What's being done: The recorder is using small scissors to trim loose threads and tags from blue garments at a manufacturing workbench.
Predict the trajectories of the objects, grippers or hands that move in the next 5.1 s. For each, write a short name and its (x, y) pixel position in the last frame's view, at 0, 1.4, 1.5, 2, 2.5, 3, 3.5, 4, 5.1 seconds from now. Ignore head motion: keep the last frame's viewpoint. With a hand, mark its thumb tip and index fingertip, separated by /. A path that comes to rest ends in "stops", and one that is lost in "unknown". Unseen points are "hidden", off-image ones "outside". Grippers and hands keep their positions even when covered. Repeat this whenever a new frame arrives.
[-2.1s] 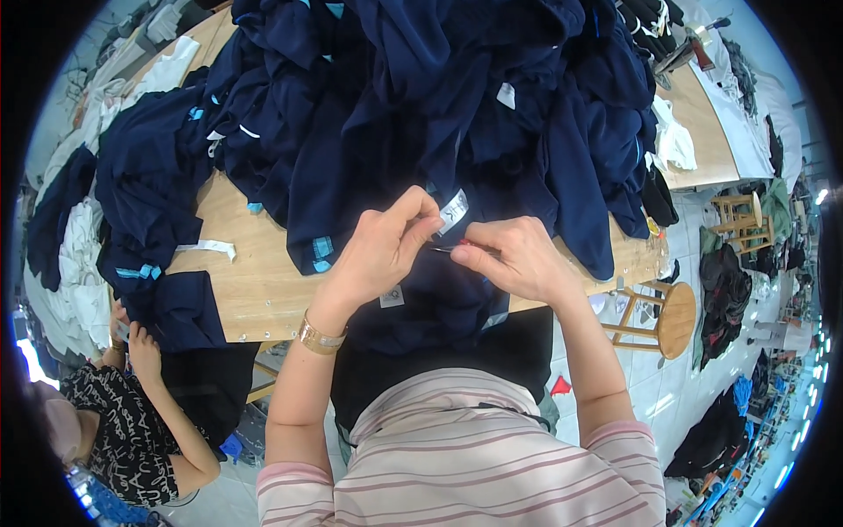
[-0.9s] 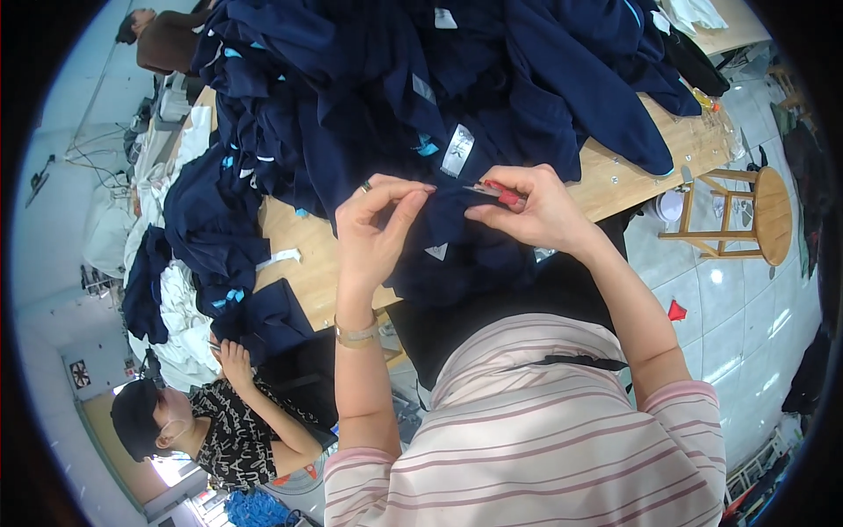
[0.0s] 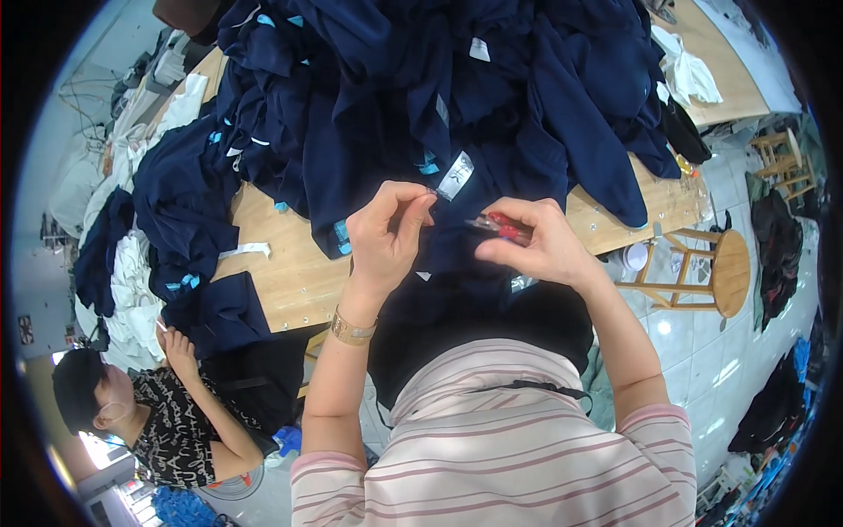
red-handled thread snips: (499, 227) (471, 212) (469, 211) (468, 210) (483, 197) (472, 212) (488, 191) (527, 195) (476, 160)
left hand: (431, 197)/(426, 198) (430, 196)/(422, 199) (432, 196)/(423, 199) (438, 197)/(429, 197) (435, 189)/(429, 195) (440, 191)/(429, 199) (431, 185)/(426, 193) (448, 219)/(434, 214) (452, 244)/(445, 230)
right hand: (477, 249)/(490, 227) (460, 227)/(500, 221) (455, 230)/(498, 220) (454, 228)/(497, 220) (472, 212)/(489, 210) (458, 227)/(497, 221) (471, 215)/(491, 211) (493, 194)/(494, 172) (456, 184)/(453, 180)

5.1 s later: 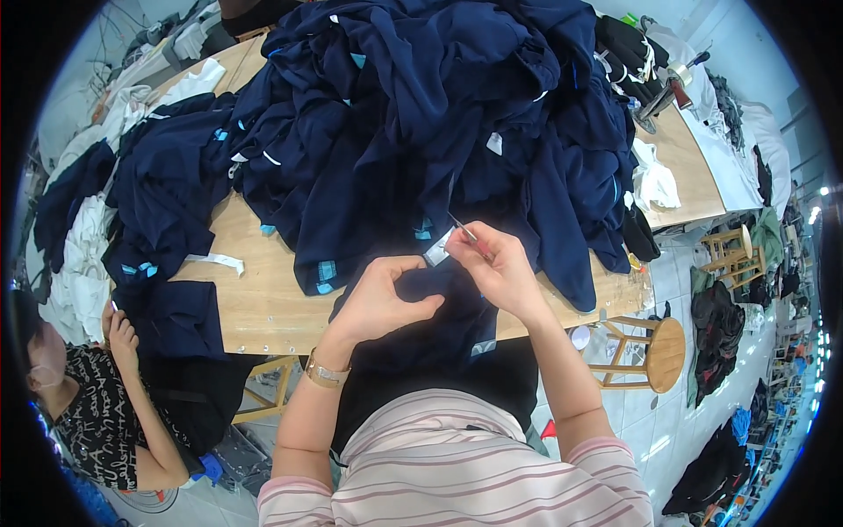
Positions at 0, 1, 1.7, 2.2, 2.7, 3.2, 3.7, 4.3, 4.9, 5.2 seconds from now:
red-handled thread snips: (472, 237) (465, 284) (459, 287) (584, 200) (514, 221) (502, 225) (473, 228) (467, 222) (455, 241) (472, 252)
navy blue garment: (428, 320) (416, 317) (409, 290) (436, 264) (423, 288) (434, 285) (434, 291) (444, 306) (441, 306) (439, 312)
left hand: (437, 304)/(430, 291) (410, 283)/(394, 277) (376, 236)/(371, 231) (321, 254)/(337, 223) (348, 255)/(349, 254) (329, 206)/(380, 218) (358, 223)/(389, 219) (407, 294)/(400, 226) (412, 270)/(402, 225) (422, 276)/(418, 273)
right hand: (451, 253)/(448, 249) (433, 286)/(443, 274) (415, 287)/(448, 272) (550, 205)/(545, 197) (506, 224)/(497, 228) (488, 228)/(486, 234) (436, 240)/(439, 244) (432, 233)/(436, 231) (423, 270)/(430, 258) (432, 265)/(437, 256)

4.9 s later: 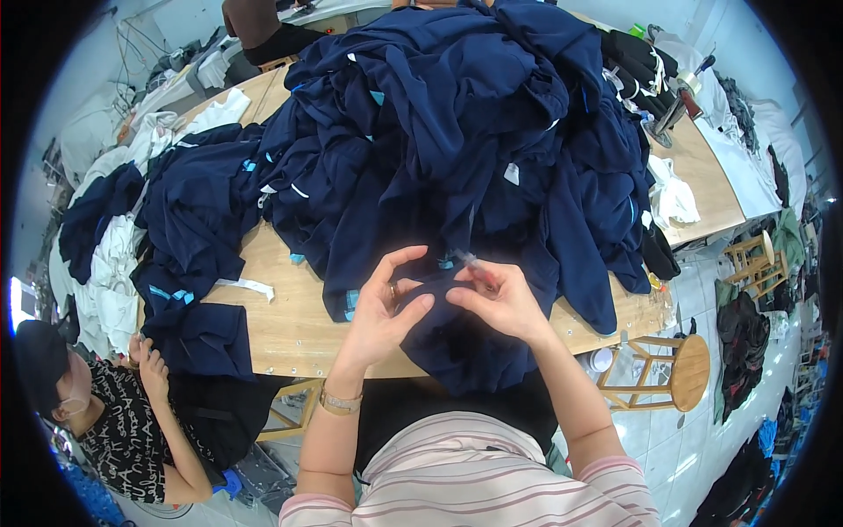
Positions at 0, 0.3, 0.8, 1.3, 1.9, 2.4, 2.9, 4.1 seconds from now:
red-handled thread snips: (477, 271) (494, 281) (489, 288) (476, 294) (491, 271) (516, 297) (546, 284) (496, 307)
navy blue garment: (464, 333) (463, 339) (466, 337) (465, 339) (463, 339) (447, 324) (477, 340) (462, 345)
left hand: (436, 300)/(426, 257) (446, 305)/(442, 302) (442, 317)/(439, 305) (445, 315)/(440, 305) (445, 315)/(439, 308) (372, 316)/(368, 292) (437, 309)/(454, 307) (454, 311)/(439, 308)
right hand: (447, 299)/(454, 287) (455, 295)/(460, 286) (473, 304)/(498, 288) (462, 312)/(493, 294) (484, 282)/(497, 284) (491, 306)/(498, 313) (534, 286)/(522, 288) (469, 303)/(471, 298)

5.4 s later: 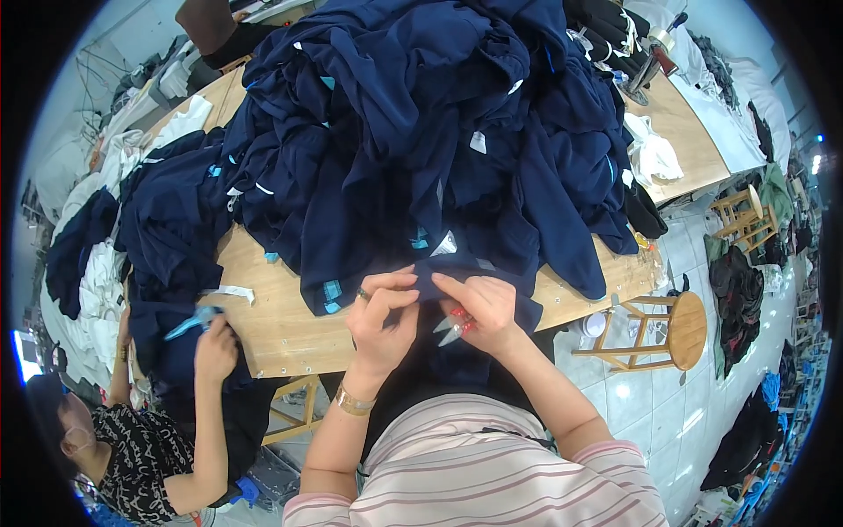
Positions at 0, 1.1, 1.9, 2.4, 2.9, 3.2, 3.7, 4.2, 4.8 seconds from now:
red-handled thread snips: (457, 323) (440, 332) (453, 320) (456, 286) (457, 308) (454, 315) (455, 317) (466, 289) (482, 260)
left hand: (415, 296)/(411, 293) (409, 298)/(409, 296) (402, 298)/(404, 300) (429, 320)/(415, 297) (420, 328)/(408, 295) (422, 328)/(411, 296) (425, 328)/(416, 305) (423, 324)/(415, 302) (388, 268)/(382, 280)
right hand: (442, 300)/(439, 272) (450, 305)/(434, 292) (429, 311)/(425, 292) (430, 302)/(428, 300) (442, 319)/(466, 308) (437, 328)/(467, 315) (441, 332)/(470, 316) (455, 302)/(473, 299) (446, 287)/(472, 277)

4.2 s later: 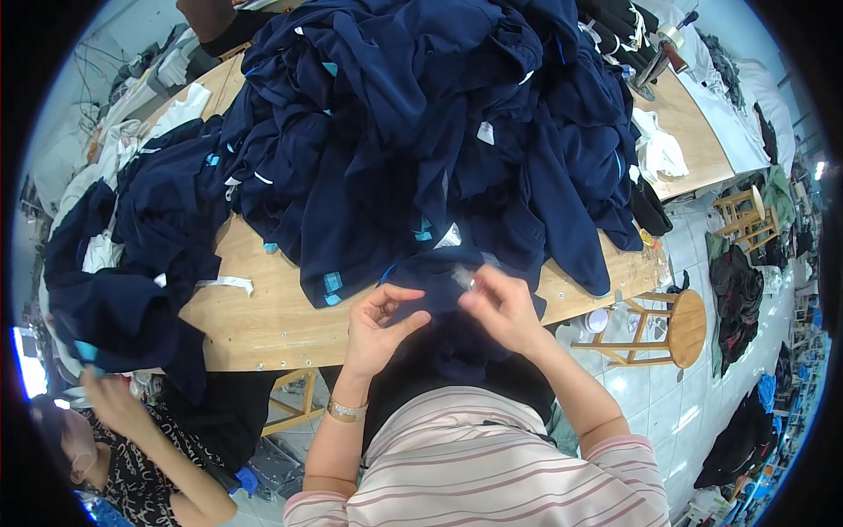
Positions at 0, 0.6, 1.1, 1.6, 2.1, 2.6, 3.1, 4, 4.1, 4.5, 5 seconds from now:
red-handled thread snips: (472, 283) (488, 253) (458, 323) (512, 261) (536, 252) (506, 250) (503, 236) (477, 279) (474, 280) (472, 278) (482, 261)
navy blue garment: (441, 332) (430, 321) (430, 305) (464, 326) (456, 324) (454, 327) (445, 330) (450, 321) stops
left hand: (427, 318)/(418, 295) (391, 261)/(385, 273) (382, 234)/(376, 241) (464, 292)/(459, 241) (463, 299)/(439, 286) (457, 293)/(449, 285) (455, 302)/(448, 288) (441, 262)/(435, 264) (442, 262)/(435, 264) (443, 262)/(436, 264) (437, 254)/(429, 259)
right hand: (460, 297)/(478, 293) (450, 280)/(478, 270) (437, 334)/(465, 314) (499, 301)/(506, 279) (498, 291)/(522, 263) (468, 267)/(489, 254) (462, 261)/(490, 254) (469, 289)/(495, 286) (466, 291)/(491, 287) (467, 289)/(490, 287) (482, 271)/(494, 278)

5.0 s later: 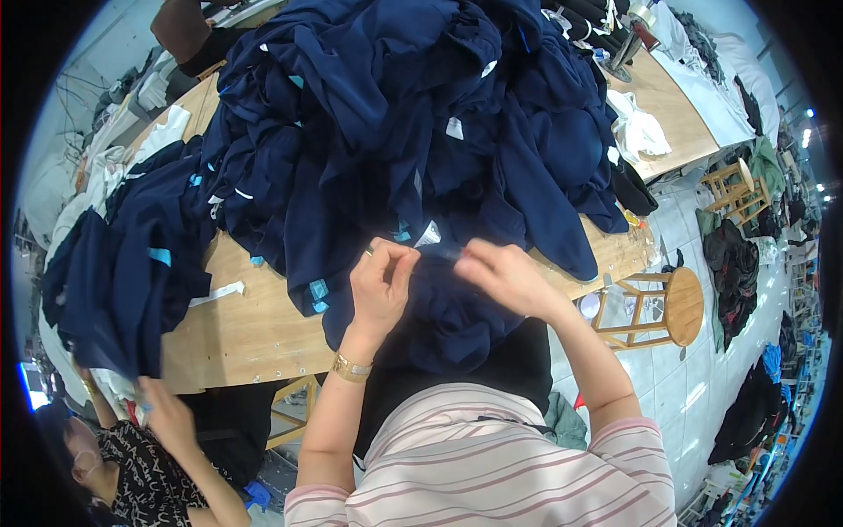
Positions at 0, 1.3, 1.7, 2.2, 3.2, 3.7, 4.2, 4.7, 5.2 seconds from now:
red-handled thread snips: (458, 256) (505, 270) (500, 245) (509, 230) (616, 276) (581, 262) (472, 233) (553, 289) (581, 200)
navy blue garment: (432, 316) (418, 304) (421, 275) (431, 285) (454, 281) (451, 292) (444, 298) (470, 295) (466, 270)
left hand: (414, 253)/(407, 258) (398, 231)/(391, 221) (464, 312)/(436, 296) (417, 262)/(416, 260) (320, 285)/(301, 271) (351, 268)/(344, 269) (426, 248)/(413, 229) (469, 288)/(463, 262) (419, 216)/(423, 208)
right hand: (459, 265)/(474, 272) (450, 296)/(479, 295) (456, 265)/(484, 253) (468, 239)/(493, 239) (582, 264)/(597, 267) (554, 264)/(569, 267) (452, 247)/(482, 234) (508, 292)/(535, 285) (543, 209)/(565, 198)

